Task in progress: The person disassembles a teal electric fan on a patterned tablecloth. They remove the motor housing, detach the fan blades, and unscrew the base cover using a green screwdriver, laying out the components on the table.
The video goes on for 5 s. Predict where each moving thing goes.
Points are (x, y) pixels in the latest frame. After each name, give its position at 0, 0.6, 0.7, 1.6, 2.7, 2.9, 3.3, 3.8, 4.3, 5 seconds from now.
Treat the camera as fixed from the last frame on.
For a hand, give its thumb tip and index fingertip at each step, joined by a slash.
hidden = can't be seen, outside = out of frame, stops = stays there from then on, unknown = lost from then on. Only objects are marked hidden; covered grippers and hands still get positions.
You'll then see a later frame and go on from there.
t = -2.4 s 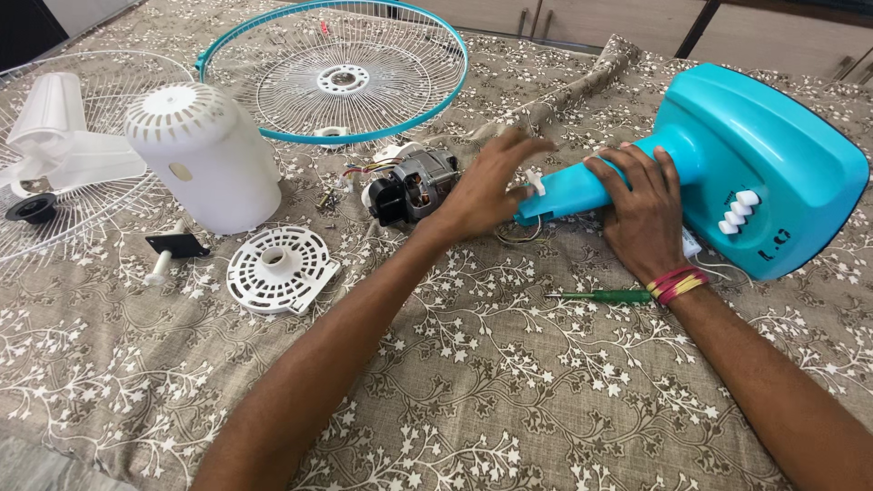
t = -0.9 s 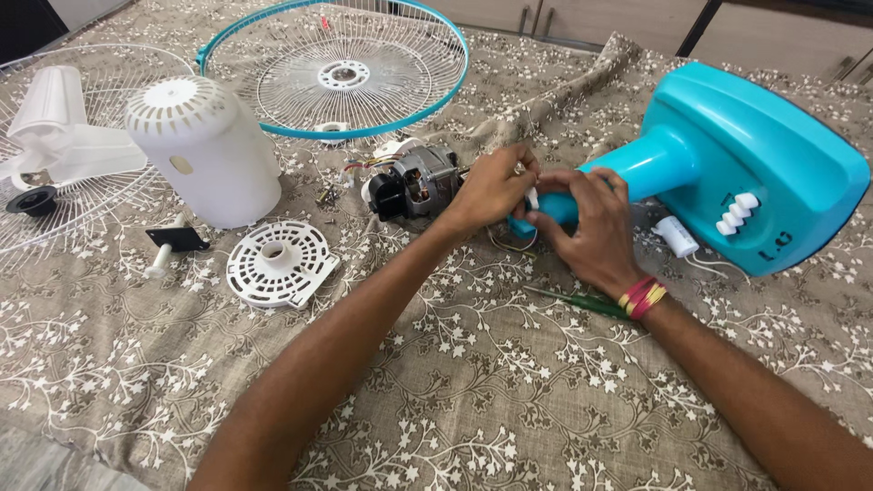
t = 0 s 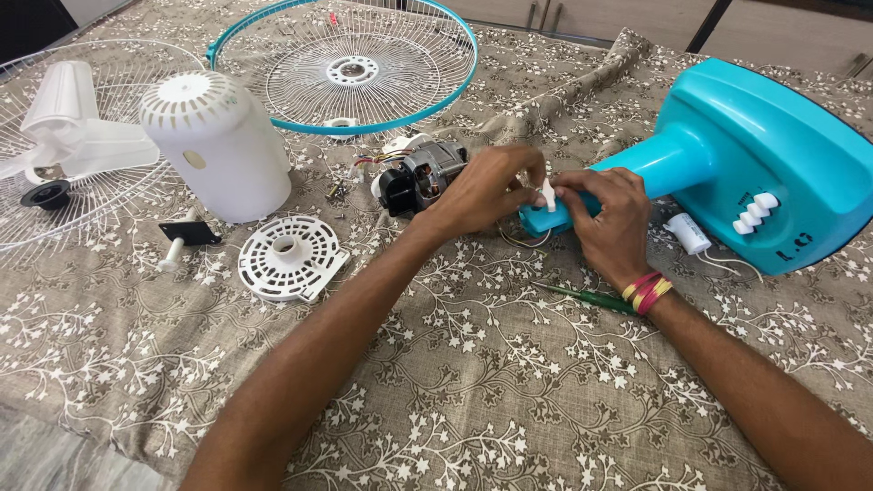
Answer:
white wing knob bolt: (547, 194) (546, 181) (546, 181) (548, 190) (548, 193) (552, 190) (548, 186) (538, 181) (549, 186) (626, 125)
left hand: (542, 202)/(535, 179) (551, 193)/(523, 201) (556, 194)/(525, 204) (526, 210)/(554, 172) (550, 177)/(528, 203) (548, 191)/(532, 188) (558, 195)/(544, 164) (542, 185)/(549, 175) (532, 187)/(541, 180) (585, 209)/(583, 138)
right hand: (558, 190)/(557, 184) (557, 193)/(566, 174) (552, 205)/(557, 182) (561, 191)/(569, 185) (539, 215)/(557, 176) (548, 205)/(556, 180) (554, 195)/(560, 184) (551, 218)/(562, 179) (548, 206)/(563, 184) (635, 120)/(633, 129)

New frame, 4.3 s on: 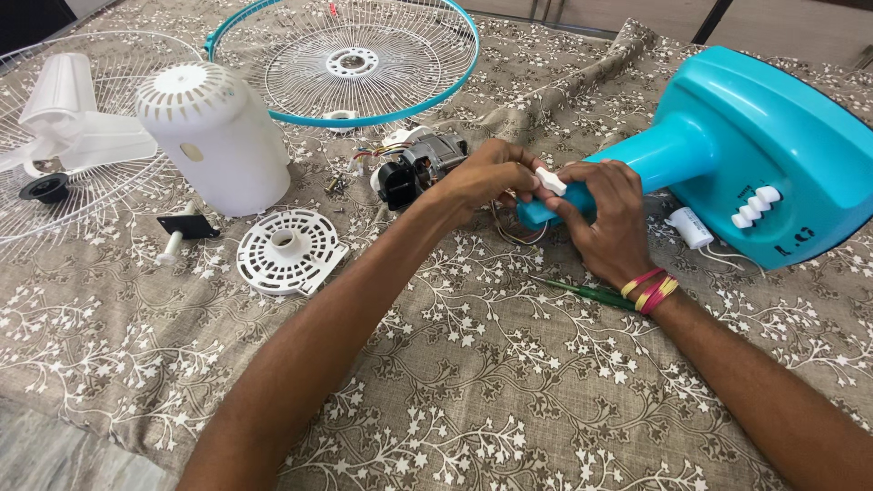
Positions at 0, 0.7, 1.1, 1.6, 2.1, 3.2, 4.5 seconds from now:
teal fan base with neck: (730, 153) (743, 147) (703, 162) (683, 180) (684, 180) (686, 176) (692, 177)
white wing knob bolt: (550, 181) (628, 119) (659, 63) (643, 58) hidden (664, 56) (668, 65)
left hand: (533, 183)/(541, 176) (586, 205)/(584, 133) (653, 170)/(599, 79) (619, 144)/(585, 96) (644, 149)/(605, 91) (638, 143)/(597, 88) (636, 148)/(596, 100)
right hand: (548, 202)/(564, 180) (637, 115)/(635, 124) (675, 68)/(659, 80) (657, 56)/(639, 35) (655, 49)/(660, 52) (667, 78)/(669, 22) (681, 27)/(665, 59)

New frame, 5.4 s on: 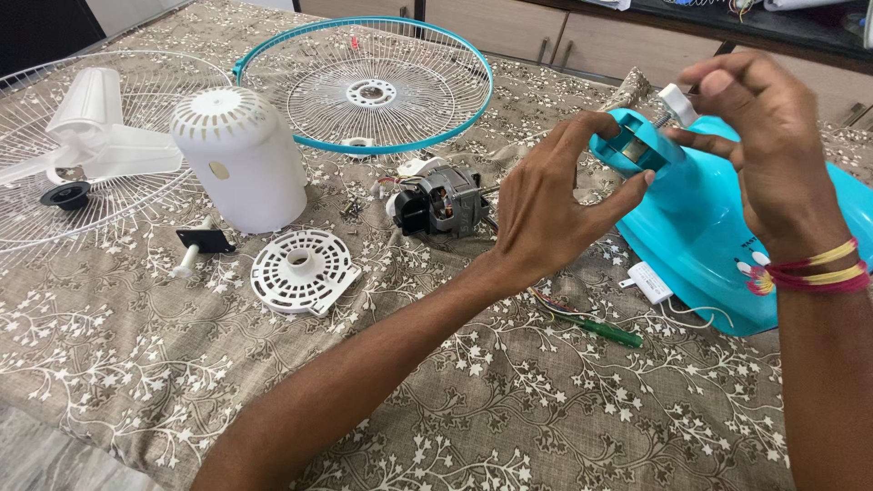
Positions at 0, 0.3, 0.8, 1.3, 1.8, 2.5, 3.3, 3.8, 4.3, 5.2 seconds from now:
white wing knob bolt: (675, 105) (675, 104) (676, 105) (681, 109) (713, 119) (684, 109) (680, 107) (689, 109) (684, 114) (677, 120)
left hand: (644, 185)/(612, 136) (646, 182)/(610, 132) (647, 183)/(614, 136) (651, 185)/(620, 132) (665, 197)/(636, 144) (660, 188)/(628, 133) (649, 183)/(614, 134) (657, 188)/(622, 132) (676, 210)/(635, 159) (663, 199)/(627, 114)
right hand: (712, 77)/(688, 89) (728, 75)/(698, 108) (684, 114)/(681, 67) (703, 79)/(676, 88) (725, 128)/(707, 70) (707, 84)/(706, 72) (825, 74)/(752, 47) (766, 83)/(723, 43) (702, 95)/(742, 39) (684, 103)/(673, 100)

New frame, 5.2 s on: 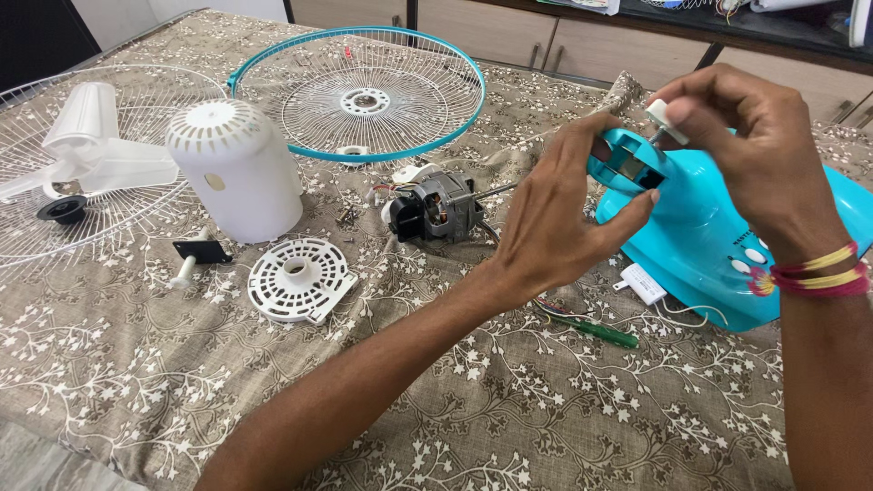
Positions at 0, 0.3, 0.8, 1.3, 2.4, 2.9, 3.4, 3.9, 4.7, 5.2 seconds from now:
teal fan base with neck: (698, 225) (697, 225) (695, 227) (698, 222) (697, 215) (701, 208) (694, 217) (701, 218) (754, 196) (793, 165)
white wing knob bolt: (666, 121) (656, 118) (654, 123) (701, 84) (450, 277) (435, 273) stops
left hand: (652, 200)/(614, 117) (638, 193)/(611, 122) (622, 197)/(599, 124) (652, 203)/(607, 153) (538, 199)/(520, 155) (523, 202)/(518, 161) (544, 190)/(535, 148) (547, 184)/(537, 141) (597, 234)/(608, 187) (632, 306)/(625, 261)
right hand: (670, 105)/(660, 102) (668, 129)/(652, 98) (684, 110)/(658, 93) (685, 96)/(711, 61) (456, 287)/(453, 272) (540, 225)/(530, 210) (786, 116)/(758, 132) (742, 170)/(709, 173) (784, 181)/(736, 170) (861, 204)/(818, 166)

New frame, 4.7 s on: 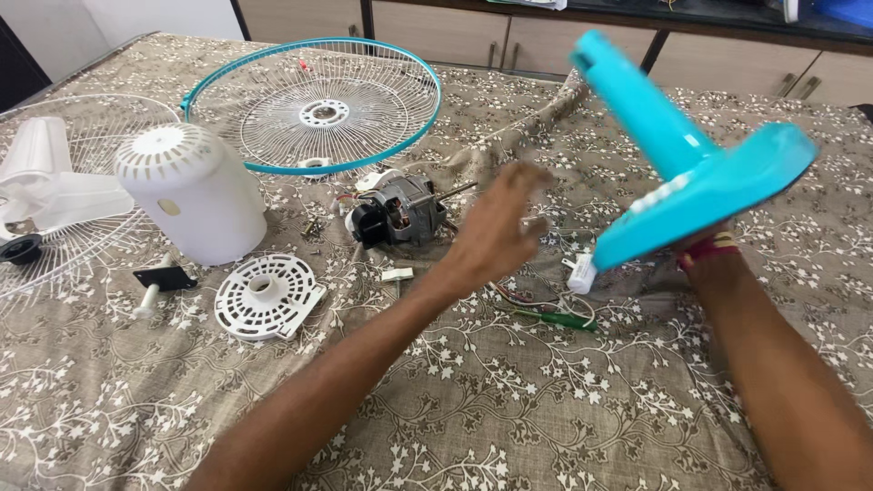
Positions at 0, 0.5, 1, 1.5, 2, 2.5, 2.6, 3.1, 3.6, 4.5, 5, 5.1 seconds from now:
teal fan base with neck: (696, 175) (729, 142) (706, 148) (679, 160) (652, 172) (629, 177) (621, 185) (613, 186) (605, 184) (602, 192) stops
green screwdriver: (552, 316) (552, 316) (552, 316) (552, 316) (552, 316) (552, 316) (552, 316) (552, 316) (547, 317) (629, 172) (609, 167) (608, 170)
white cylindrical capacitor: (582, 274) (597, 258) (511, 154) (445, 130) (443, 160) stops
left hand: (547, 225)/(552, 179) (590, 290)/(581, 248) (503, 161)/(508, 153) (441, 145)/(434, 126) (466, 115)/(470, 115) (535, 130)/(559, 118) (545, 149)/(569, 136) (542, 182)/(529, 131) (537, 176)/(521, 127) (547, 160)/(528, 152) (542, 152)/(534, 143) (543, 153)/(535, 136)
right hand: (720, 158)/(678, 151) (791, 173)/(751, 141) (782, 177)/(744, 136) (767, 175)/(732, 146) (760, 189)/(718, 179) (757, 179)/(715, 182) (749, 179)/(710, 188) (718, 182)/(696, 188) (531, 349)/(547, 318) (618, 172)/(633, 166) (590, 169)/(608, 156) (592, 170)/(608, 162)

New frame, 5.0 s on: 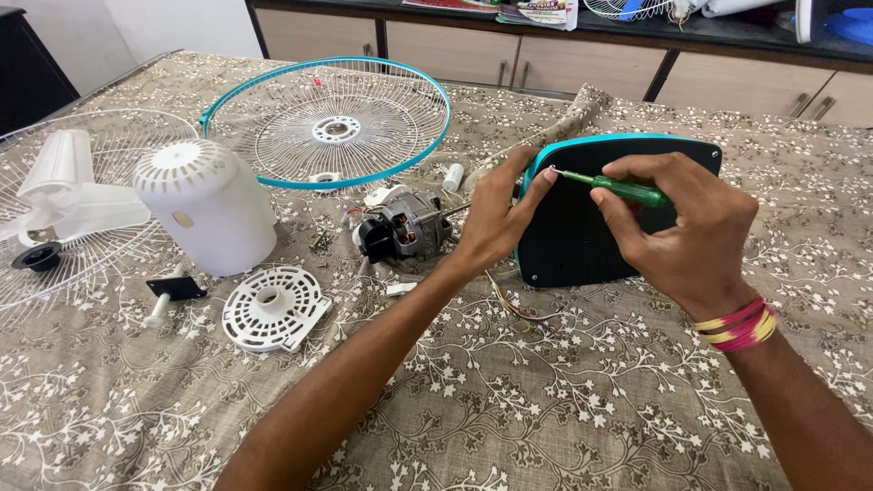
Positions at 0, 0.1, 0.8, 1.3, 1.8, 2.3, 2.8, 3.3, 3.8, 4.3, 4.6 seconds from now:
green screwdriver: (617, 187) (616, 190) (622, 188) (627, 190) (616, 194) (604, 208) (603, 201) (604, 189) stops
right hand: (598, 188)/(616, 176) (601, 189)/(616, 182) (616, 191)/(629, 184) (620, 188)/(638, 186) (592, 197)/(625, 187) (582, 207)/(600, 202) (578, 199)/(622, 186) (584, 195)/(607, 182) (583, 191)/(608, 176) (590, 189)/(602, 185) (584, 186)/(619, 171)

